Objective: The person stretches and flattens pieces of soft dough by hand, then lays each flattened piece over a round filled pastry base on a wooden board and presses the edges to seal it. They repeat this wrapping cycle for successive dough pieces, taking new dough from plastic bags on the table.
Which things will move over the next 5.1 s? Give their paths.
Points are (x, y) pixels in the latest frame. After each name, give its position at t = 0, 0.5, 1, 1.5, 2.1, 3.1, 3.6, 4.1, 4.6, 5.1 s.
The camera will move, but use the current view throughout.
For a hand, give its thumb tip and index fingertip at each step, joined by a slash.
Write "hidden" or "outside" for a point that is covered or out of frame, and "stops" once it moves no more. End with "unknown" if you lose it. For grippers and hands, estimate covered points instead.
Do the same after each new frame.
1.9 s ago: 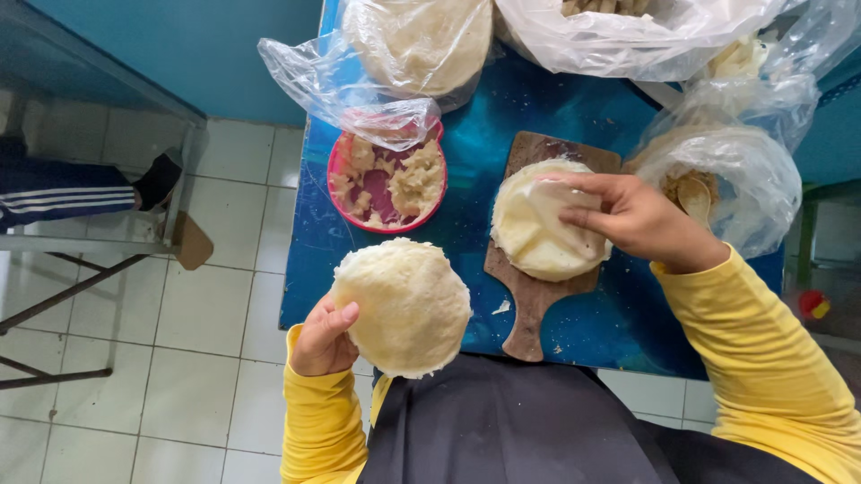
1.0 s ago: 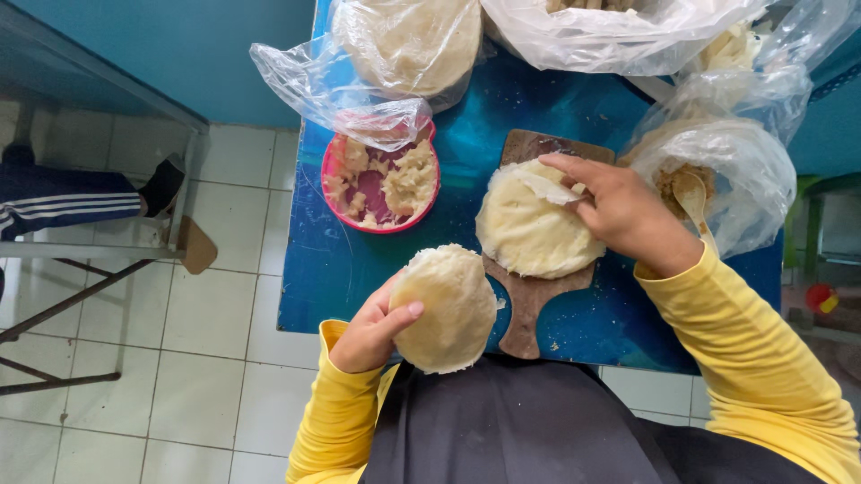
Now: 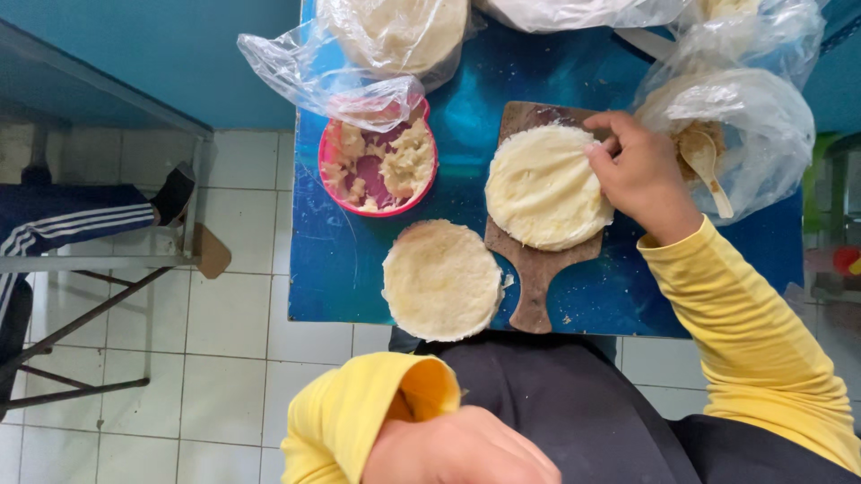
small stack of round dough wrappers: (441, 280) (441, 280) (441, 280) (441, 280) (455, 279) (485, 208) (472, 224) (451, 226) (364, 237) (361, 251)
thin round dough wrapper: (548, 187) (547, 184) (549, 187) (553, 180) (540, 166) stops
thin round dough wrapper: hidden hidden hidden hidden hidden hidden hidden (507, 222) (594, 211) (528, 182)
left hand: outside outside outside (429, 289)/(429, 289) (428, 279)/(413, 280) (474, 253)/(468, 224) (438, 233)/(461, 211) (406, 226)/(437, 197) (299, 249)/(328, 209) (298, 264)/(321, 225)
right hand: (589, 149)/(591, 126) (577, 158)/(593, 111) (585, 164)/(596, 115) (573, 237)/(573, 222) (545, 263)/(544, 246) (488, 239)/(487, 236) (487, 254)/(484, 250) (534, 216)/(531, 213) (669, 171)/(654, 162) (555, 155)/(545, 151)

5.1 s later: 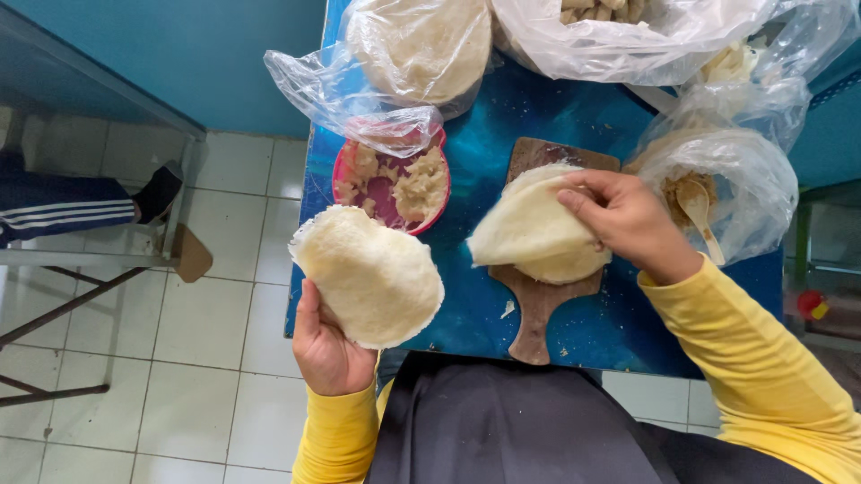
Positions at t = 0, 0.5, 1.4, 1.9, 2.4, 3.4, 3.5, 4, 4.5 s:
small stack of round dough wrappers: (369, 277) (391, 272) (483, 261) (499, 260) (508, 250) (500, 254) (502, 251) (494, 268) (504, 272)
thin round dough wrapper: (535, 221) (539, 247) (564, 220) stops
left hand: (305, 286)/(330, 248) (325, 277)/(353, 242) (452, 273)/(480, 239) (487, 290)/(499, 261) (506, 298)/(505, 274) (495, 287)/(498, 278) (502, 294)/(501, 279) (470, 277)/(478, 278) (469, 282)/(477, 279)
right hand: (564, 198)/(553, 193) (546, 227)/(530, 218) (510, 287)/(520, 271) (510, 286)/(508, 276) (524, 288)/(522, 280) (512, 289)/(508, 287) (508, 295)/(509, 287) (529, 287)/(517, 279) (528, 285)/(510, 267)

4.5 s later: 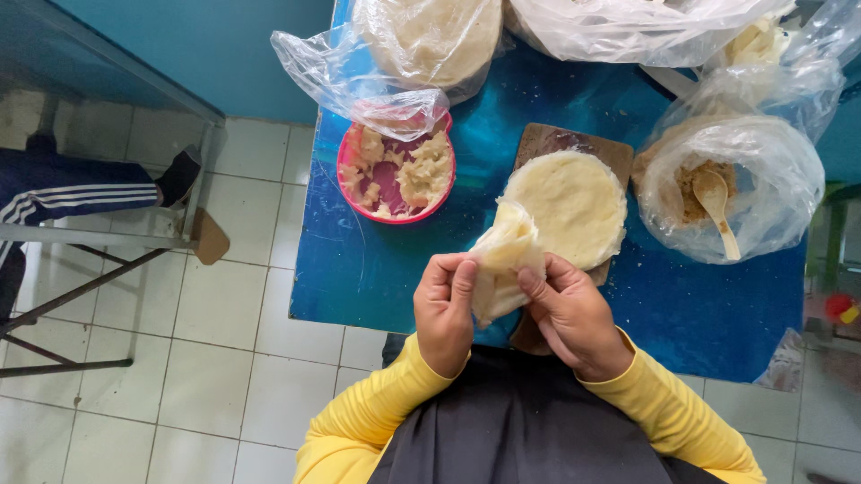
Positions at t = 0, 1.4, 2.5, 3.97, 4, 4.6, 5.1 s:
small stack of round dough wrappers: (506, 258) (363, 275) (500, 247) (437, 284) (425, 288) (393, 290) (405, 289)
thin round dough wrapper: hidden (546, 217) (545, 187) (545, 187) (545, 187) (545, 187) hidden
thin round dough wrapper: hidden hidden hidden (599, 249) (613, 243) (559, 230) (550, 221)
left hand: (469, 267)/(478, 264) (308, 261)/(335, 243) (500, 301)/(503, 283) (366, 298)/(377, 280) (359, 300)/(371, 280) (349, 286)/(360, 271) (359, 286)/(370, 275)
right hand: (529, 272)/(512, 254) (567, 200)/(566, 186) (531, 245)/(501, 246) (668, 206)/(664, 211) (684, 197)/(679, 202) (563, 182)/(565, 179) (551, 169)/(548, 165)

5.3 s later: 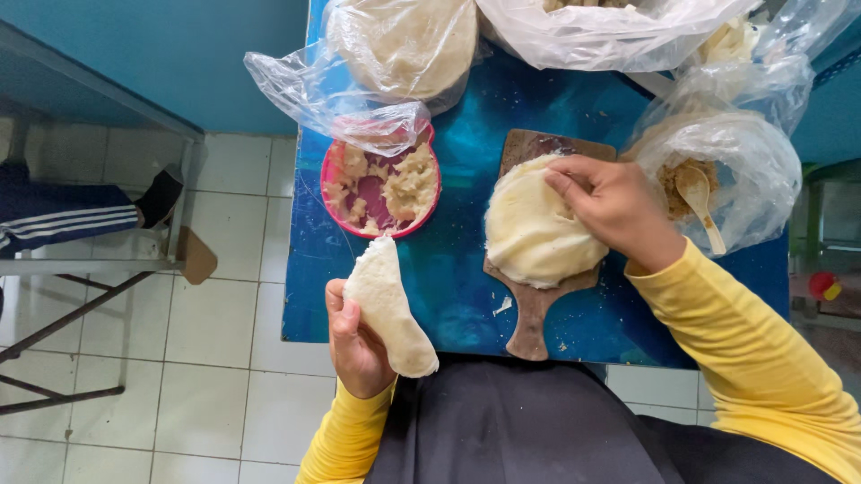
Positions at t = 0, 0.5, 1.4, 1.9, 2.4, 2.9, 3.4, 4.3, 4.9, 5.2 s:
small stack of round dough wrappers: (389, 305) (428, 304) (464, 295) (496, 263) (495, 260) (497, 260) (501, 270) (494, 265) (499, 285) (489, 293)
left hand: (345, 300)/(356, 288) (392, 294)/(399, 284) (432, 284)/(440, 277) (472, 282)/(486, 260) (499, 288)/(491, 255) (498, 288)/(488, 260) (493, 282)/(488, 273) (525, 312)/(504, 271) (466, 273)/(466, 260) (447, 272)/(447, 261)
right hand: (553, 177)/(552, 170) (550, 174)/(551, 147) (519, 169)/(522, 165) (504, 283)/(512, 273) (519, 287)/(518, 275) (518, 286)/(519, 276) (527, 281)/(530, 274) (528, 299)/(505, 246) (558, 270)/(516, 247) (580, 249)/(526, 247)

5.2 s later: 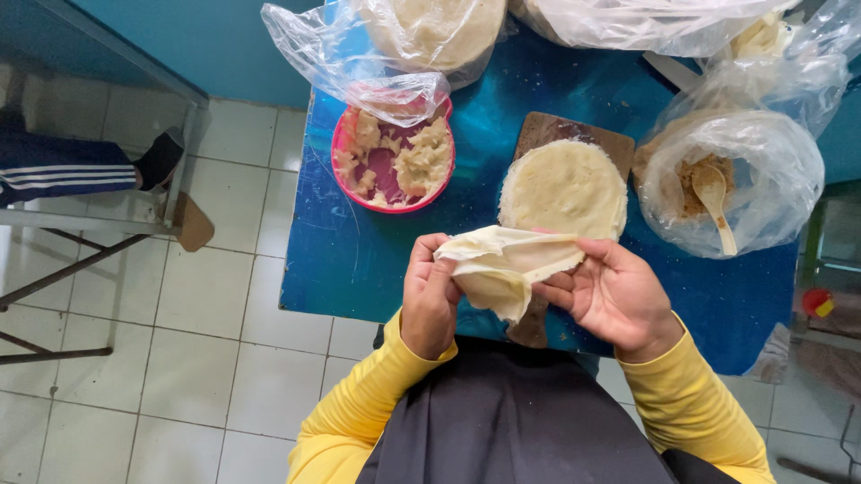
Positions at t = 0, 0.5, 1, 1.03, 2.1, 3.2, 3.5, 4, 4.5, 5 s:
small stack of round dough wrappers: (490, 276) (438, 272) (383, 262) (384, 262) (487, 255) (466, 288) (402, 275) (389, 283) (463, 282) (600, 275)
thin round dough wrapper: (541, 253) (581, 256) (545, 233) (547, 229) (556, 175) (556, 175) (556, 175) hidden hidden hidden
thin round dough wrapper: hidden hidden hidden hidden hidden (536, 264) (573, 230) (564, 206) (566, 197) (566, 197)
left hand: (449, 252)/(450, 240) (369, 262)/(382, 236) (344, 270)/(361, 246) (346, 270)/(362, 247) (485, 265)/(478, 242) (429, 249)/(438, 243) (360, 242)/(377, 233) (362, 252)/(368, 241) (465, 256)/(463, 236) (545, 283)/(538, 229)
right hand: (586, 238)/(532, 232) (666, 229)/(618, 209) (621, 189)/(585, 182) (604, 184)/(573, 177) (510, 292)/(519, 225) (548, 239)/(557, 235) (587, 215)/(600, 199) (575, 173)/(571, 147) (580, 201)/(593, 177) (611, 268)/(570, 246)

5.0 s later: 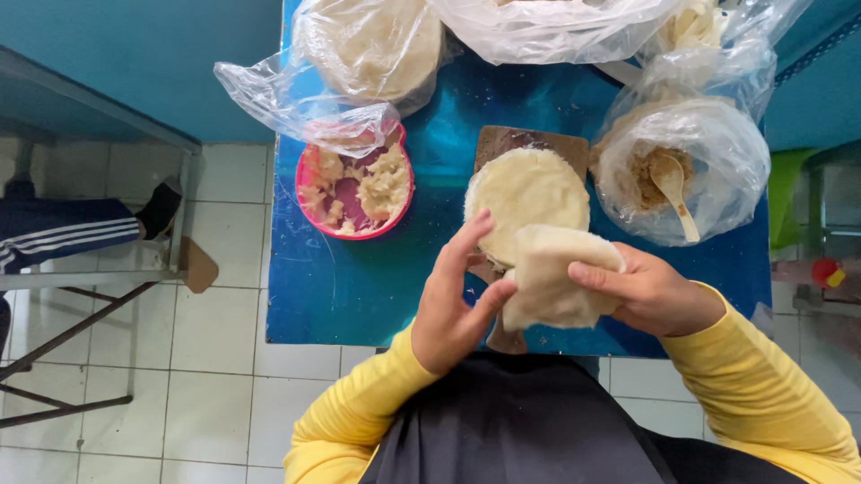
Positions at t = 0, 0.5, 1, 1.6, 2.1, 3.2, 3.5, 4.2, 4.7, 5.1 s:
small stack of round dough wrappers: (560, 277) (528, 210) stops
clear plastic bag of dough wrappers: (348, 67) (348, 67) (348, 67) (345, 39) (348, 13) (370, 15) (370, 15) (331, 35) (365, 25) (369, 31)
stack of round yellowish dough wrappers: hidden hidden hidden hidden hidden (346, 19) (329, 35) (709, 100) (827, 139) (709, 197)
left hand: (510, 291)/(496, 239) (501, 221)/(490, 176) (483, 241)/(475, 195) (295, 32)/(291, 31) (319, 38)/outside (348, 49)/outside (348, 58)/outside (296, 67)/(291, 22) (344, 68)/(330, 34) (279, 8)/outside
right hand: (576, 267)/(538, 250) (538, 197)/(530, 171) (537, 191)/(536, 151) (348, 147)/(339, 133) (319, 82)/(305, 47) (353, 11)/(361, 5) (352, 13)/(343, 14) (819, 111)/(800, 101) outside (764, 189)/(791, 189)

